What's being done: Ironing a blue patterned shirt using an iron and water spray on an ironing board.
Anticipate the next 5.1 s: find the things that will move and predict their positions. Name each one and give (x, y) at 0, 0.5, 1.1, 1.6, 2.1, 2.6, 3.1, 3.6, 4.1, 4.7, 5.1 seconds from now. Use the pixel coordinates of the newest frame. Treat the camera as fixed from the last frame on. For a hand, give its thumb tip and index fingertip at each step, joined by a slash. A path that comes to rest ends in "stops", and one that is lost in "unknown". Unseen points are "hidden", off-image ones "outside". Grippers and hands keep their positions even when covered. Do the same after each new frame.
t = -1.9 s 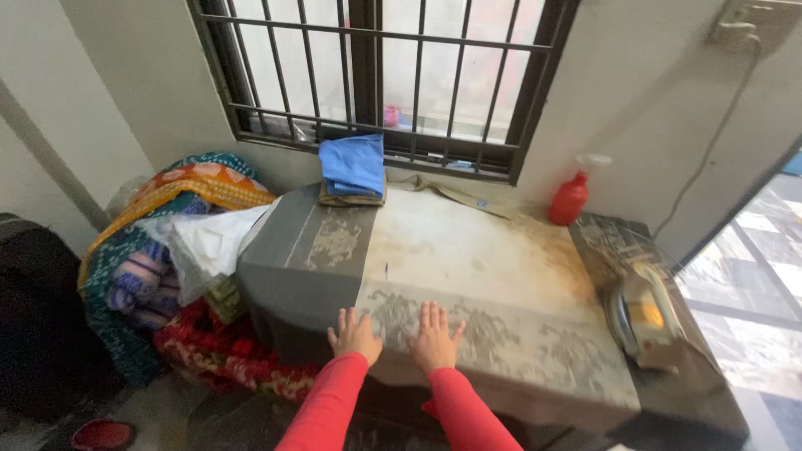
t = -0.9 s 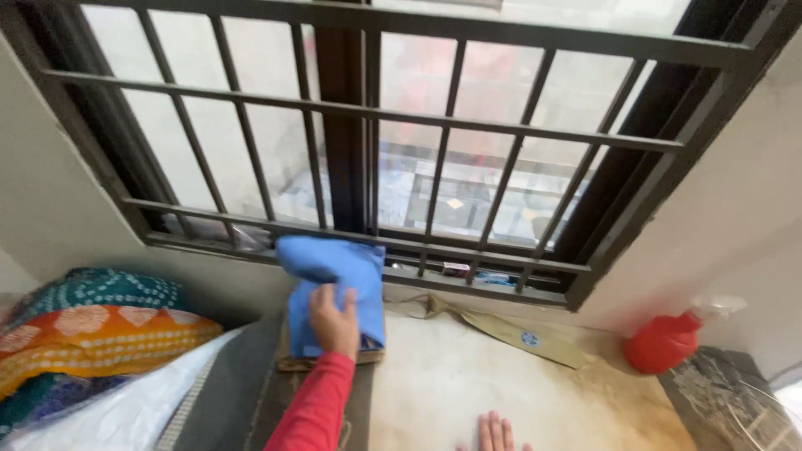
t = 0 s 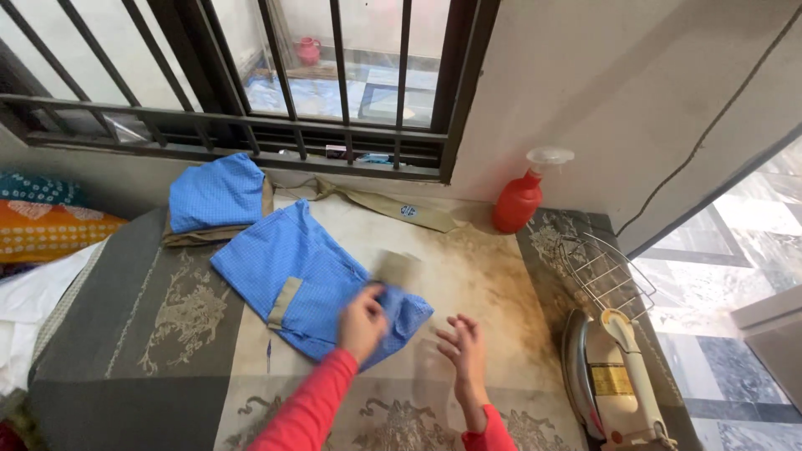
blue patterned shirt with khaki collar and cuffs: (313, 286) (338, 295) (311, 262) (355, 286) (454, 108) (369, 255) (398, 289) (396, 267) stops
red spray bottle: (519, 199) (519, 199) (519, 199) (519, 199) (519, 199) (519, 199) (519, 199) (519, 199) (525, 183) (384, 305) (336, 334)
left hand: (379, 320)/(383, 312) (313, 315)/(300, 285) (351, 298)/(337, 286) (137, 194)/(157, 182) unknown
right hand: (462, 325)/(459, 316) (433, 353)/(446, 326) (341, 306)/(353, 307) (603, 205)/(589, 208) outside (554, 266)/(564, 227) outside (582, 328)/(627, 325) (536, 153)/(569, 147) (393, 289)/(416, 252) (314, 358)/(351, 292)

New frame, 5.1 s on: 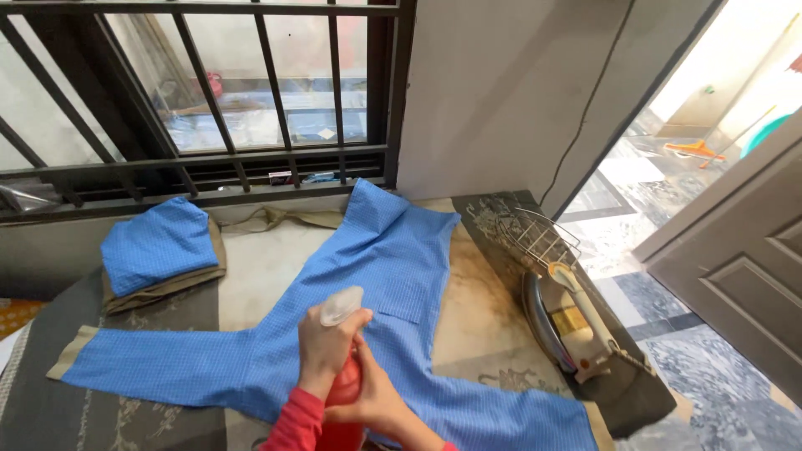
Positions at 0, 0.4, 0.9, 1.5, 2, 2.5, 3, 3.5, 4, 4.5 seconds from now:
red spray bottle: (342, 382) (305, 417) outside outside outside outside outside outside outside outside
left hand: (363, 312)/(359, 325) (329, 329)/(324, 346) (390, 398)/(385, 402) outside outside outside outside outside outside outside
right hand: (328, 413)/(343, 337) (298, 421)/(306, 371) outside/(345, 427) outside outside outside outside outside outside outside

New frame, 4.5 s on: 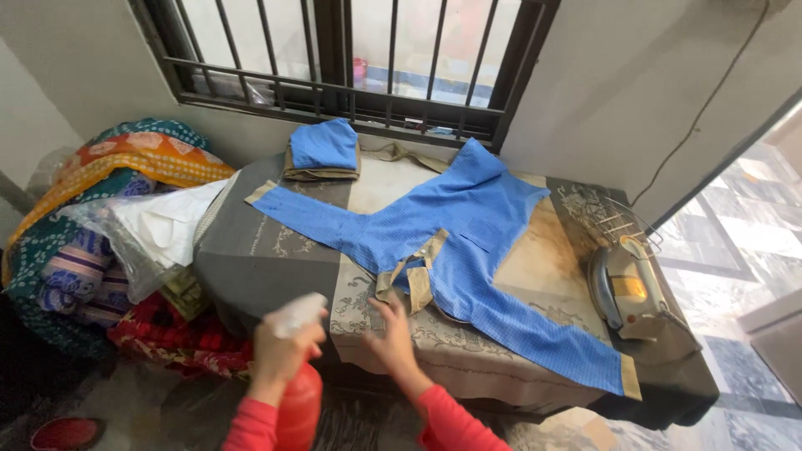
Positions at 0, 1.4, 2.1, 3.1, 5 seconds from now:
blue patterned shirt with khaki collar and cuffs: (445, 228) (445, 228) (445, 228) (445, 228) (438, 260)
red spray bottle: (298, 391) (344, 391) (367, 394) (447, 351) (587, 219)
left hand: (316, 332)/(321, 298) (396, 367)/(386, 354) (430, 372)/(422, 365) (525, 313)/(511, 305) (343, 275)/(342, 269)
right hand: (367, 337)/(369, 300) (413, 338)/(429, 302) (420, 335)/(430, 303) (498, 322)/(501, 299) unknown

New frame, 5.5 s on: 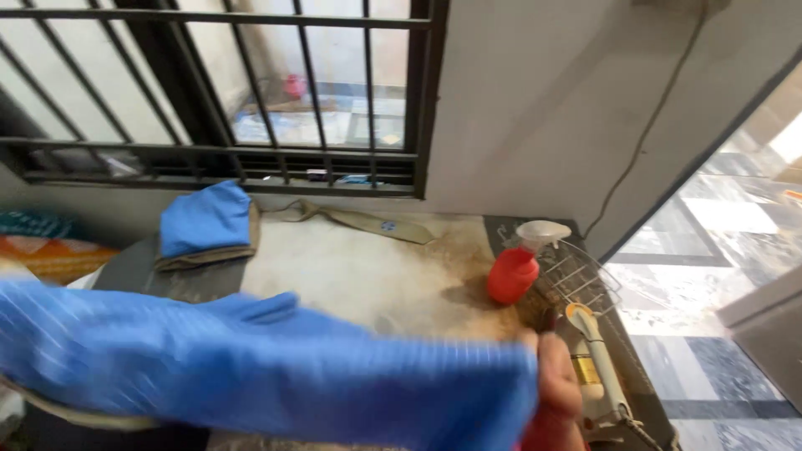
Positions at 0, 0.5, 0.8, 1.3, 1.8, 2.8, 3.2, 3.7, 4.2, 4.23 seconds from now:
blue patterned shirt with khaki collar and cuffs: (269, 370) (309, 317) (353, 319) (332, 328) (322, 345) stops
red spray bottle: (515, 271) (515, 271) (515, 271) (515, 271) (474, 283) (435, 415) outside outside outside outside
right hand: (526, 381)/(539, 376) (555, 400)/(535, 396) (552, 442)/(533, 435) (486, 297)/(536, 288) (448, 253)/(469, 233) (407, 383)/(411, 378) outside outside outside outside

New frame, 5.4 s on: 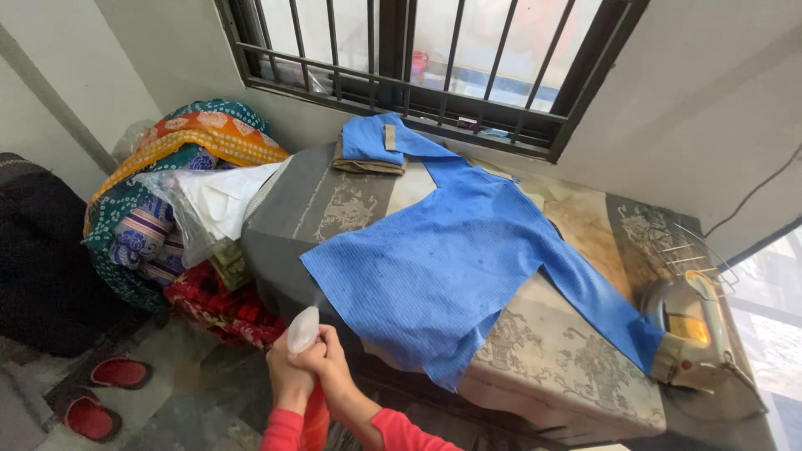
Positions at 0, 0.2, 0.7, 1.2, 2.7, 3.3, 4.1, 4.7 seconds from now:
blue patterned shirt with khaki collar and cuffs: (445, 257) (445, 257) (445, 257) (445, 257) (490, 227) (459, 207) (466, 236) (466, 236)
red spray bottle: (309, 382) (335, 400) (424, 446) outside (449, 172) (459, 182) (504, 229) (642, 199)
left hand: (320, 342)/(317, 333) (351, 366)/(344, 340) (456, 411)/(449, 402) (422, 417)/(416, 403) (408, 100)/(409, 98) (423, 71)/(426, 72) (486, 216)/(491, 215) (512, 218)/(517, 217)
right hand: (300, 358)/(306, 332) (328, 381)/(340, 339) (430, 426)/(434, 384) outside/(406, 422) (435, 150)/(440, 146) (449, 163)/(450, 154) (504, 199)/(513, 186) (655, 166)/(688, 164)

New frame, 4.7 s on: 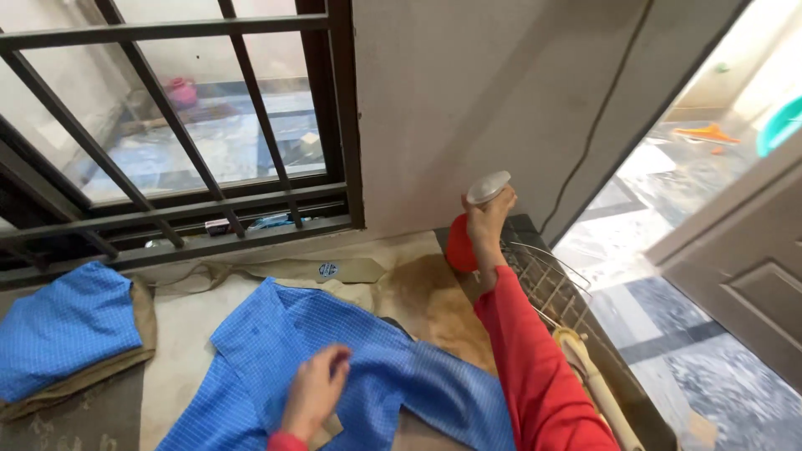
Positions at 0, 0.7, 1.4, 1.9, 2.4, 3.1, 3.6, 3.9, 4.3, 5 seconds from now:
blue patterned shirt with khaki collar and cuffs: (307, 370) (330, 410) outside (198, 278) (291, 355) (305, 379) (291, 397) stops
cream and steel clothes iron: (589, 391) (589, 391) (589, 391) (589, 391) (589, 391) (589, 391) (589, 391) (589, 391) (589, 391) outside
left hand: (342, 365)/(348, 353) (340, 394)/(353, 367) (279, 418)/(284, 410) outside outside outside outside outside outside outside
right hand: (464, 196)/(494, 183) (390, 322)/(394, 311) (415, 361)/(422, 351) (414, 102)/(440, 45) (436, 418)/(430, 408) (447, 443)/(449, 431) outside outside outside outside/(501, 444)

